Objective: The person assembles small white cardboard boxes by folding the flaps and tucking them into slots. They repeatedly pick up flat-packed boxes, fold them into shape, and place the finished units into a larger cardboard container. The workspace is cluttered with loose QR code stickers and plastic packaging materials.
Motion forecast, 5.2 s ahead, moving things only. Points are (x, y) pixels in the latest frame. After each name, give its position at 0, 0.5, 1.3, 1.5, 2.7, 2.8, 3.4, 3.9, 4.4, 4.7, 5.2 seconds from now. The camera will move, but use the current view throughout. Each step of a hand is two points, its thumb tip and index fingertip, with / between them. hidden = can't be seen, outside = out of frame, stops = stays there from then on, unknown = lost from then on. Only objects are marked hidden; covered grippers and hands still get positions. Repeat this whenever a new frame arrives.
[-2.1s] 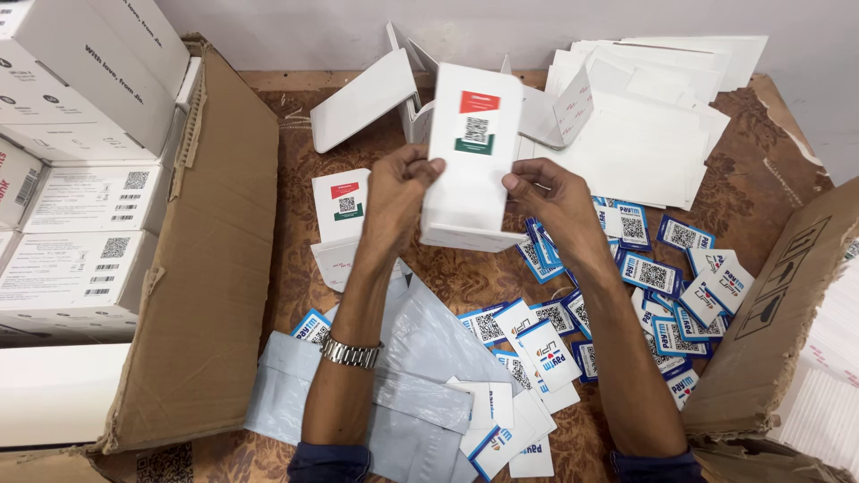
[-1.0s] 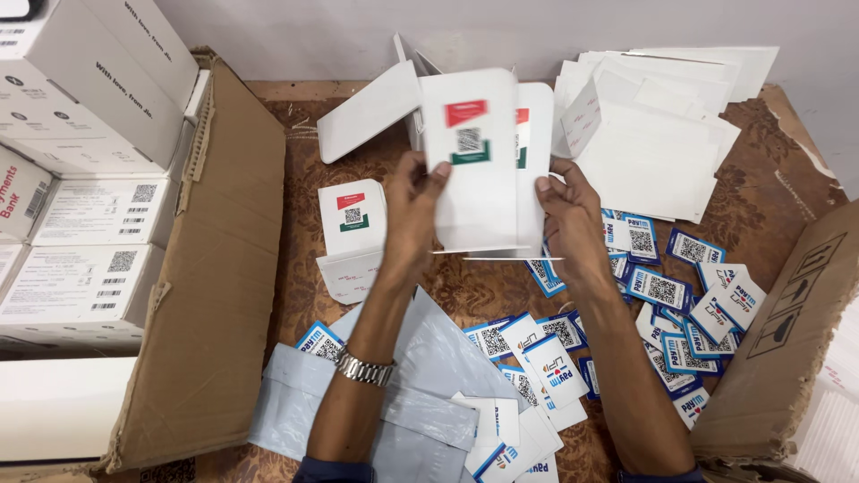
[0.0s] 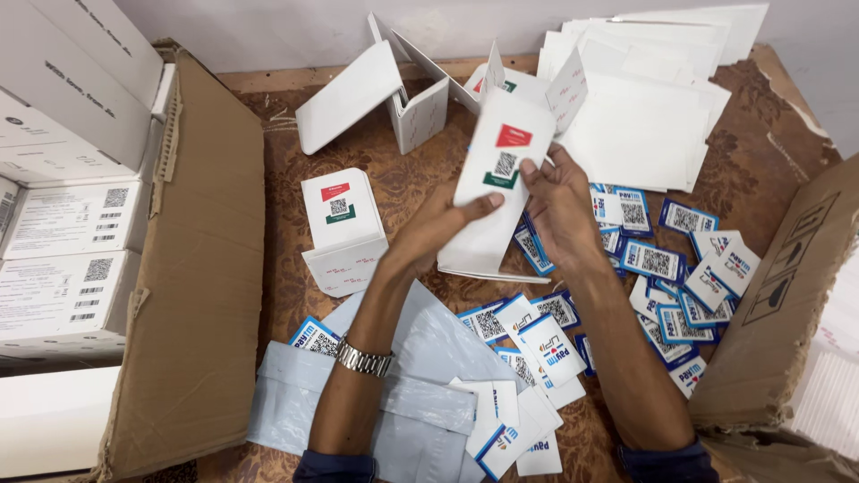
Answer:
white folded QR stand bundle: (499, 185) (427, 166) (639, 239) outside outside outside outside stops
white folded QR stand bundle: (344, 228) (344, 228) (344, 228) (344, 228) (344, 228) (344, 228) (344, 228) (344, 228) (344, 228) (343, 229) (392, 230)
left hand: (500, 200)/(502, 190) (430, 163)/(445, 155) (614, 276)/(637, 238) (666, 318)/(688, 263) outside outside outside outside (432, 260)/(434, 195) (346, 272)/(335, 246) (372, 229)/(375, 216)
right hand: (523, 162)/(524, 135) (469, 242)/(467, 202) (654, 395)/(624, 360) outside outside outside outside outside outside/(817, 433) (572, 427)/(560, 390) (469, 226)/(473, 215)

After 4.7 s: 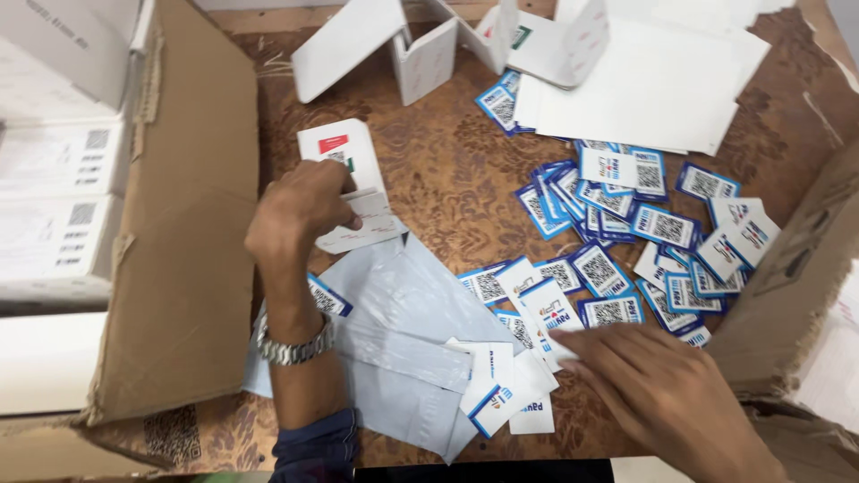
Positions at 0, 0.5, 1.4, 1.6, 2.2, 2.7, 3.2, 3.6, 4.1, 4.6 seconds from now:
white folded QR stand bundle: (352, 181) (402, 182) (480, 110) (508, 79) (499, 98) (478, 161) (458, 134) (558, 180) outside outside
left hand: (354, 222)/(343, 195) (382, 175)/(385, 162) (446, 124)/(450, 117) (404, 100)/(413, 92) (440, 95)/(456, 81) (482, 132)/(467, 94) (464, 135)/(487, 145) (571, 188)/(599, 189) (829, 320)/(845, 283) outside
right hand: (580, 379)/(570, 342) (483, 174)/(488, 165) (535, 113)/(523, 131) (621, 79)/(594, 93) (505, 122)/(500, 102) (500, 136)/(506, 97) (510, 180)/(534, 88) (608, 330)/(579, 297) outside outside

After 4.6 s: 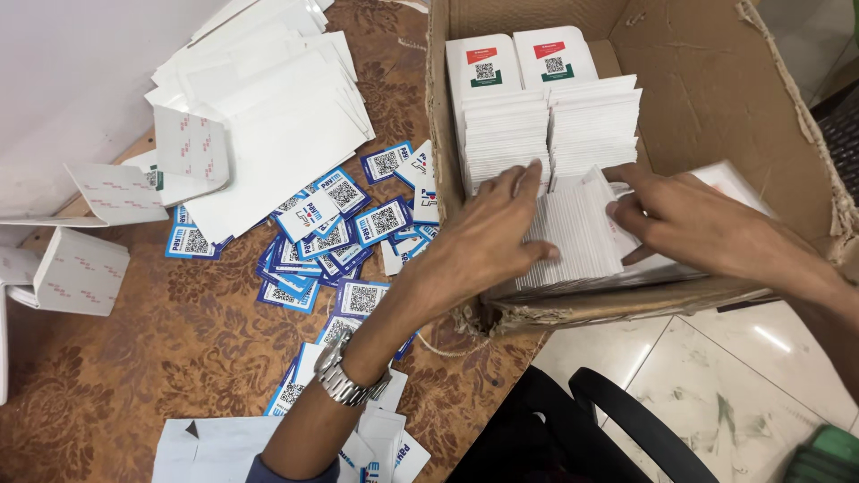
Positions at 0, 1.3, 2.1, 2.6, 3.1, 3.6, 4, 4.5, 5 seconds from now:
white folded QR stand bundle: (698, 215) (656, 235) (663, 233) (665, 234) (675, 238) (660, 256) hidden hidden hidden
white folded QR stand: (184, 158) (184, 158) (184, 158) (184, 158) (184, 158) (184, 158) (184, 158) (202, 157) (140, 185)
nested stack of white QR stands: (570, 231) (582, 242) (577, 231) (574, 232) (582, 233) (534, 244) (534, 244) hidden hidden
left hand: (562, 257)/(528, 162) (566, 285)/(613, 188) (533, 298)/(552, 166) (522, 299)/(526, 179) (517, 285)/(526, 190) (331, 273)/(346, 200) (35, 290)/(29, 258) (8, 294)/(19, 270) (66, 292)/(23, 258)
right hand: (609, 209)/(621, 187) (671, 231)/(643, 196) (681, 236)/(646, 195) (680, 237)/(658, 211) (687, 242)/(667, 203) (560, 315)/(531, 271) (264, 317)/(246, 259) (219, 191)/(215, 92) (182, 232)/(172, 87)

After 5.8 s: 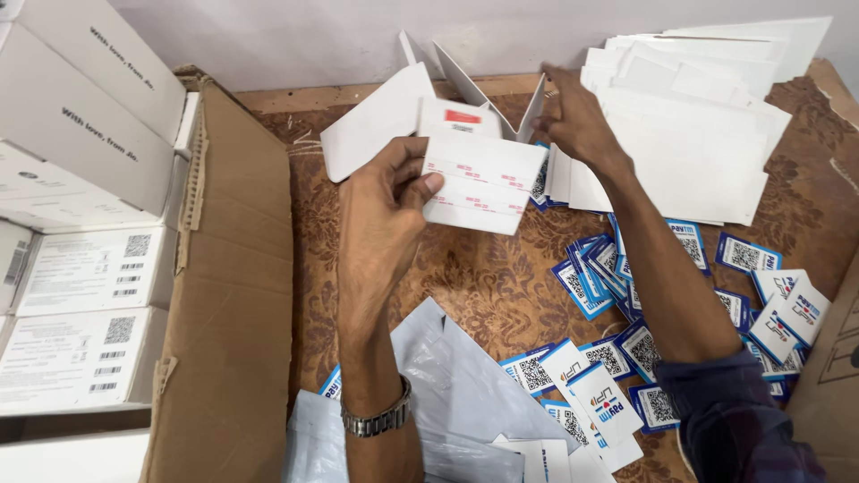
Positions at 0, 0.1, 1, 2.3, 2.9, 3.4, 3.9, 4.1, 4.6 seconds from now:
white folded QR stand: (476, 168) (481, 169) (597, 207) (556, 184) (590, 249) (547, 243) (686, 165) (681, 173) (811, 205)
white folded QR stand: (517, 110) (530, 114) (613, 180) (564, 183) (596, 250) (549, 244) (694, 167) (689, 174) (821, 207)
left hand: (437, 176)/(441, 148) (439, 178)/(442, 147) (533, 207)/(566, 183) (533, 169)/(570, 171) (595, 213)/(594, 237) (537, 180)/(559, 151) (596, 222)/(534, 121) (598, 203)/(546, 126) (719, 251)/(626, 185)
right hand: (537, 121)/(544, 67) (549, 115)/(542, 82) (620, 198)/(620, 176) (584, 247)/(567, 205) (640, 200)/(659, 166) (601, 229)/(570, 196) (788, 161)/(814, 131) (791, 165)/(857, 120) (685, 313)/(683, 274)

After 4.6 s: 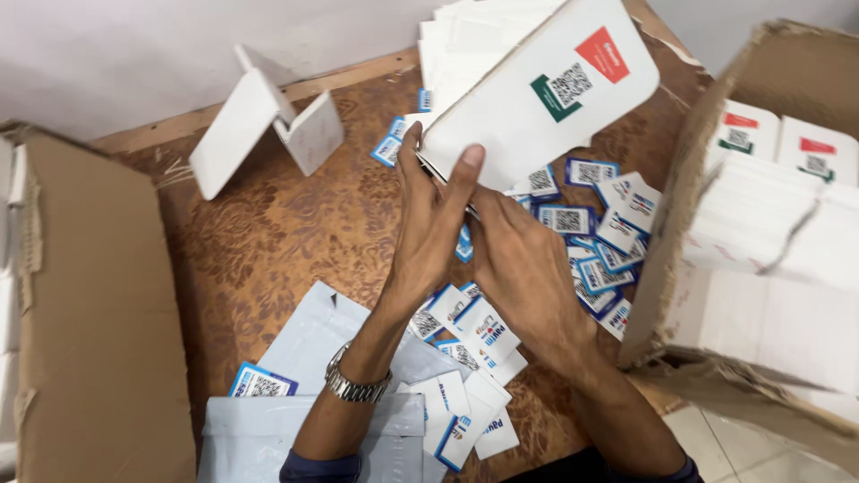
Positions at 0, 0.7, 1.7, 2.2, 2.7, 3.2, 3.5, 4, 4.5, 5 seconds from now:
white folded QR stand: (537, 105) outside (777, 129) (764, 127) (757, 127) (757, 127) hidden hidden hidden hidden
white folded QR stand: (541, 105) outside (777, 129) (764, 127) (757, 127) (757, 127) hidden hidden hidden hidden
white folded QR stand bundle: (234, 131) (234, 131) (234, 131) (234, 131) (234, 131) (234, 131) (234, 131) (234, 131) (221, 119) (373, 177)
left hand: (466, 160)/(416, 130) (610, 260)/(625, 221) (742, 211)/(757, 149) (715, 222)/(730, 161) (667, 211)/(650, 171) (445, 189)/(441, 165) (284, 160)/(289, 138) (173, 157)/(176, 130) (161, 161)/(159, 131) (260, 151)/(256, 123)
right hand: (481, 223)/(471, 191) outside (811, 158)/(789, 153) (780, 165)/(759, 164) outside/(849, 114) (681, 463)/(624, 404) (486, 351)/(460, 306) (264, 172)/(231, 115) (266, 136)/(243, 63) (383, 203)/(421, 129)

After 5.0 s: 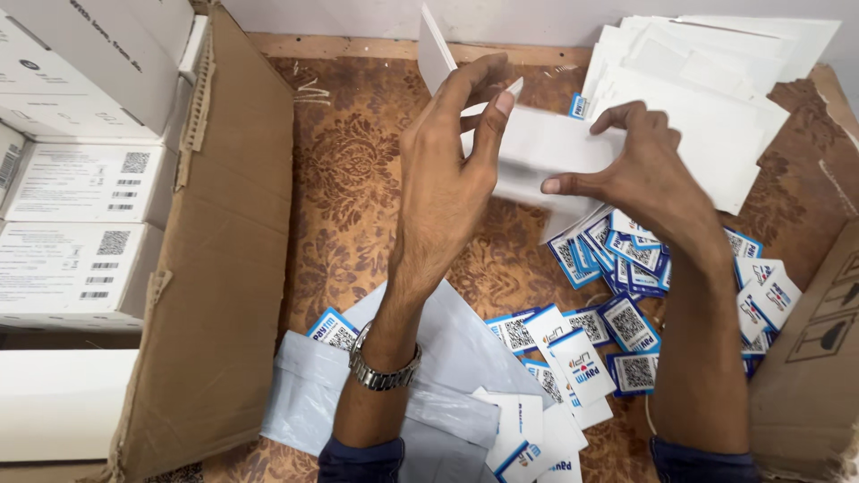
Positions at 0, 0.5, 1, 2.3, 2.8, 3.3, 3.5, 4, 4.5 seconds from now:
white folded QR stand bundle: (544, 161) (546, 188) (547, 195) (624, 146) (594, 187) (574, 152) (531, 130) (508, 156) (529, 129)
left hand: (505, 99)/(500, 67) (525, 120)/(517, 84) (524, 115)/(517, 77) (589, 159)/(553, 110) (557, 149)/(522, 95) (590, 155)/(602, 128) (537, 117)/(561, 115) (458, 95)/(532, 102) (469, 99)/(536, 94)
right hand: (550, 192)/(612, 129) (552, 214)/(595, 168) (548, 245)/(587, 164) (673, 182)/(670, 170) (635, 203)/(635, 192) (618, 179)/(603, 153) (652, 143)/(645, 130) (571, 238)/(554, 213) (581, 221)/(569, 199)

